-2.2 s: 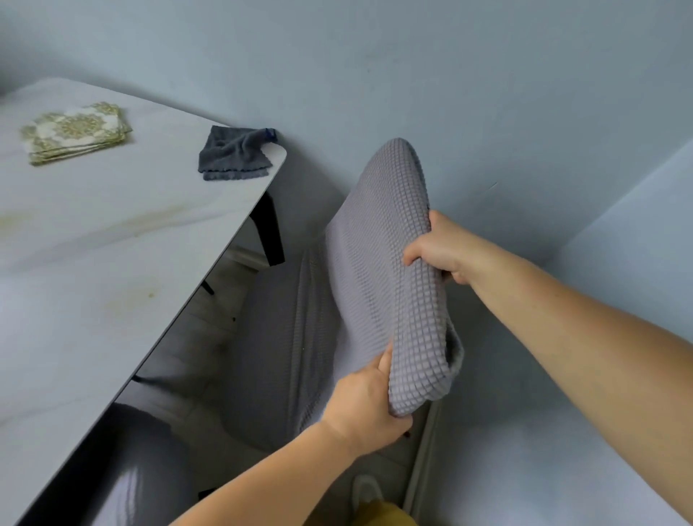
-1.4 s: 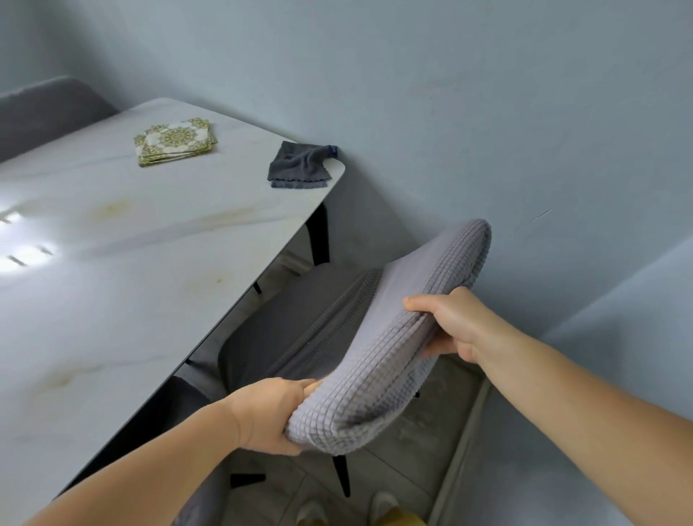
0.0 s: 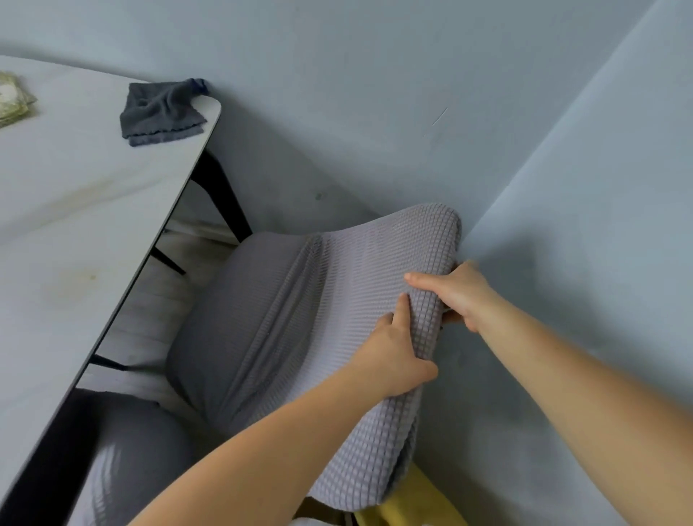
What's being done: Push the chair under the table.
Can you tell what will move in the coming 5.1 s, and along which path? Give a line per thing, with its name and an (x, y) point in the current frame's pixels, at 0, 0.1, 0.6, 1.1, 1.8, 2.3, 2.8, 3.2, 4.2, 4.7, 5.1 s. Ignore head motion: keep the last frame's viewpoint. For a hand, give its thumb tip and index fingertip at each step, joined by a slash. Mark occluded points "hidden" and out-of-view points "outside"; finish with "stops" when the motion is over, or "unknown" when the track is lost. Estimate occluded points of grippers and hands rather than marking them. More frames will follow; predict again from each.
gray covered chair: (336, 331) (334, 329) (312, 307) (245, 276) (271, 249) (289, 271) (285, 258) (247, 234) (207, 226) (212, 228) (216, 233)
left hand: (433, 365)/(400, 286) (432, 367)/(402, 287) (402, 336)/(383, 259) (310, 285)/(300, 234) (306, 295)/(291, 254) (331, 316)/(314, 263) (309, 296)/(304, 270) (258, 267)/(254, 250) (227, 255)/(216, 232) (242, 291)/(200, 246) (247, 281)/(190, 252)
right hand: (402, 276)/(435, 272) (404, 273)/(447, 262) (380, 271)/(380, 267) (296, 193)/(332, 214) (336, 234)/(308, 251) (369, 250)/(334, 275) (348, 232)/(336, 258) (297, 209)/(286, 230) (252, 212)/(223, 233) (282, 201)/(214, 210) (267, 209)/(215, 207)

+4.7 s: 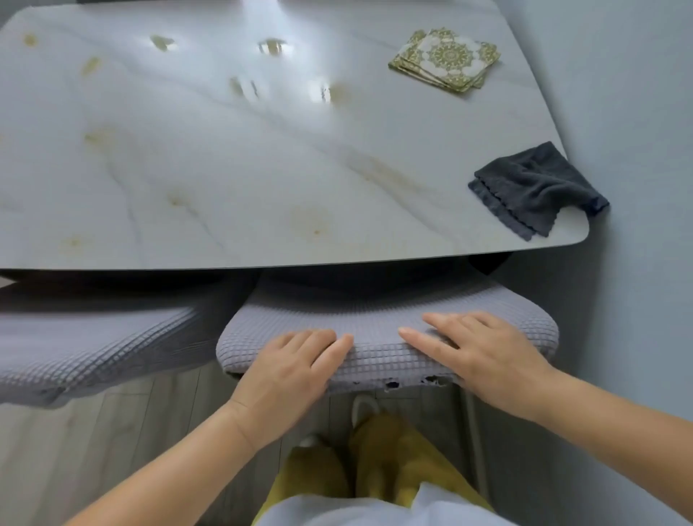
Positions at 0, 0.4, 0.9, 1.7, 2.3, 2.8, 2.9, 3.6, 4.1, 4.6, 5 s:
gray covered chair: (384, 331) (383, 328) (386, 324) (374, 319) (377, 314) (391, 308) (390, 309) (371, 306) (377, 307) (365, 311) (389, 313)
left hand: (321, 394)/(348, 338) (331, 401)/(342, 327) (338, 367)/(325, 334) (305, 334)/(312, 308) (318, 329)/(317, 304) (345, 322)/(338, 301) (347, 321)/(340, 300) (324, 319)/(319, 286) (329, 325)/(326, 282) (264, 337)/(269, 282) (145, 363)/(129, 306)
right hand: (463, 392)/(407, 324) (439, 382)/(414, 321) (429, 364)/(425, 320) (433, 354)/(421, 314) (433, 346)/(425, 308) (458, 324)/(448, 295) (459, 322)/(451, 294) (435, 341)/(434, 303) (422, 320)/(420, 278) (391, 344)/(379, 266) (274, 352)/(254, 281)

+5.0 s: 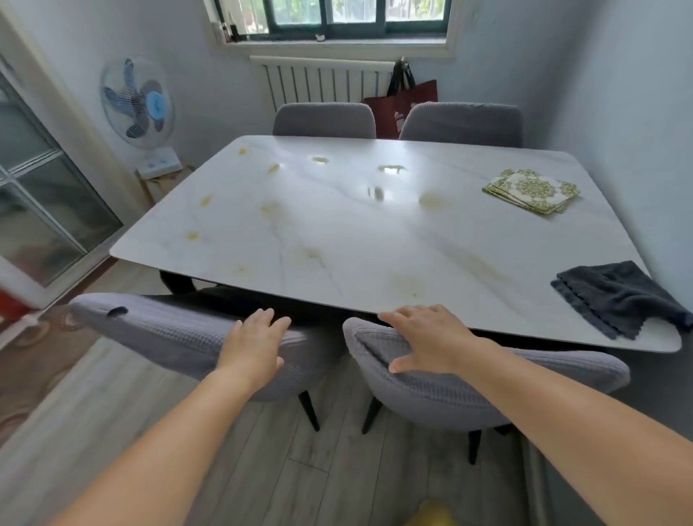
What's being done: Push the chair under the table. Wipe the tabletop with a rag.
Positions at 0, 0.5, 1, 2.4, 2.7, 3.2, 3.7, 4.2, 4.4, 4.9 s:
gray covered chair: (466, 385) (466, 385) (466, 385) (445, 375) (445, 380) (483, 360) stops
gray covered chair: (206, 345) (206, 345) (208, 341) (232, 347) stops
gray and blue rag: (617, 297) (617, 297) (617, 297) (617, 297) (617, 297) (617, 297) (613, 300) (595, 270) (572, 250) (556, 264)
left hand: (285, 352)/(286, 309) (237, 325)/(181, 346) (231, 329)/(227, 341) (405, 351)/(413, 340) (407, 363)/(412, 348) (481, 327)/(449, 335) (527, 285)/(516, 283) (586, 297)/(569, 262) (564, 273)/(548, 241) (534, 270)/(530, 260)
right hand: (383, 364)/(376, 309) (308, 370)/(305, 348) (278, 346)/(264, 330) (554, 376)/(537, 362) (556, 384)/(544, 374) (555, 342)/(551, 332) (597, 299)/(598, 276) (564, 269)/(566, 249) (544, 248)/(548, 232) (573, 286)/(548, 253)

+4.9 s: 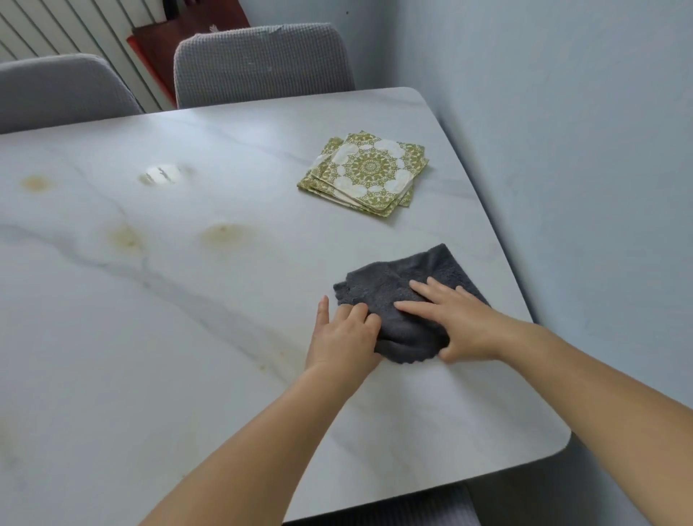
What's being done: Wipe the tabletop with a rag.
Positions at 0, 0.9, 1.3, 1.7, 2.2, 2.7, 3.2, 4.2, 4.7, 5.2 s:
gray and blue rag: (409, 304) (380, 338) (382, 310) (323, 261) (254, 343) (260, 380) (314, 421) (149, 350) (182, 292) (222, 200)
left hand: (376, 340)/(371, 318) (333, 336)/(347, 304) (378, 352)/(379, 312) (324, 298)/(319, 263) (251, 399)/(256, 351) (265, 431)/(268, 380) (312, 487)/(318, 426) (164, 409)/(166, 353) (191, 336)/(195, 290) (234, 229)/(225, 198)
right hand: (432, 351)/(393, 298) (421, 324)/(399, 304) (387, 343)/(379, 307) (328, 287)/(322, 256) (270, 378)/(256, 339) (279, 419)/(265, 373) (331, 472)/(313, 415) (168, 387)/(164, 343) (196, 325)/(198, 288) (226, 222)/(228, 196)

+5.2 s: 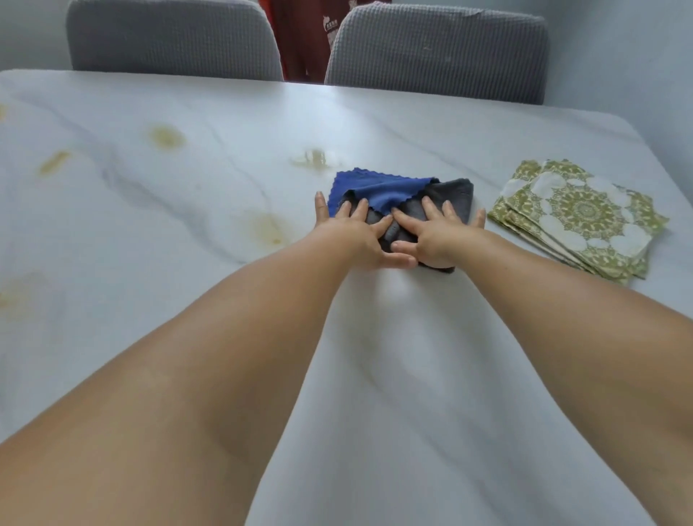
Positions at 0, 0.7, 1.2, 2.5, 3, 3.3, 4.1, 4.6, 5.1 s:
gray and blue rag: (401, 214) (474, 360) (405, 309) outside (197, 320) (256, 237) (248, 328) (171, 437) (2, 447)
left hand: (416, 258)/(392, 209) (484, 503)/(466, 369) (409, 405)/(393, 310) outside (174, 438)/(199, 323) (250, 316)/(255, 237) (223, 458)/(243, 332) outside/(160, 444) outside
right hand: (391, 241)/(393, 207) (462, 424)/(460, 359) (392, 356)/(391, 302) outside (193, 368)/(206, 316) (249, 272)/(262, 232) (236, 377)/(253, 322) (145, 506)/(176, 428) outside/(18, 434)

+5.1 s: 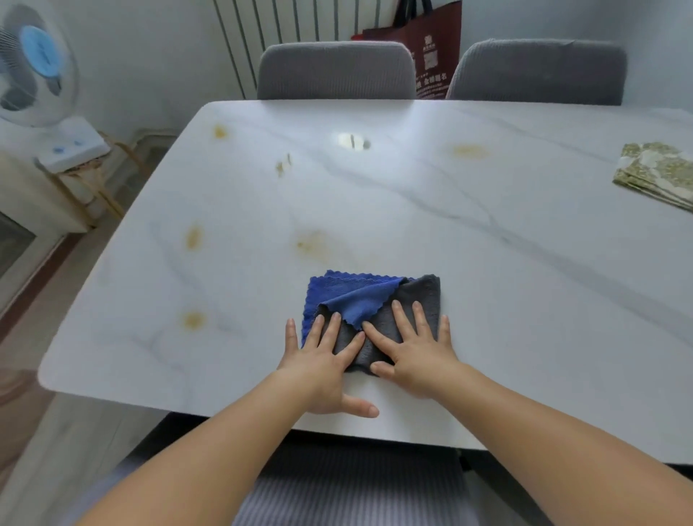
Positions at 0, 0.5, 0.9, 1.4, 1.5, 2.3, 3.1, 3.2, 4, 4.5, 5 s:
gray and blue rag: (371, 319) (314, 332) (310, 250) (326, 216) (344, 217) (398, 235) (259, 394) (230, 385) (173, 290) (97, 332) (157, 248)
left hand: (378, 410)/(363, 328) (324, 415)/(310, 339) (325, 311)/(306, 253) (348, 266)/(325, 219) (368, 271)/(345, 222) (407, 302)/(392, 239) (231, 512)/(251, 399) (206, 493)/(222, 389) (160, 356)/(170, 292) (30, 427)/(91, 337) (112, 307)/(156, 250)
right hand: (369, 359)/(363, 318) (318, 376)/(309, 331) (311, 285)/(307, 250) (329, 245)/(323, 216) (350, 247)/(344, 217) (393, 267)/(392, 237) (249, 438)/(255, 389) (224, 425)/(227, 380) (170, 317)/(176, 286) (83, 366)/(102, 326) (145, 275)/(164, 246)

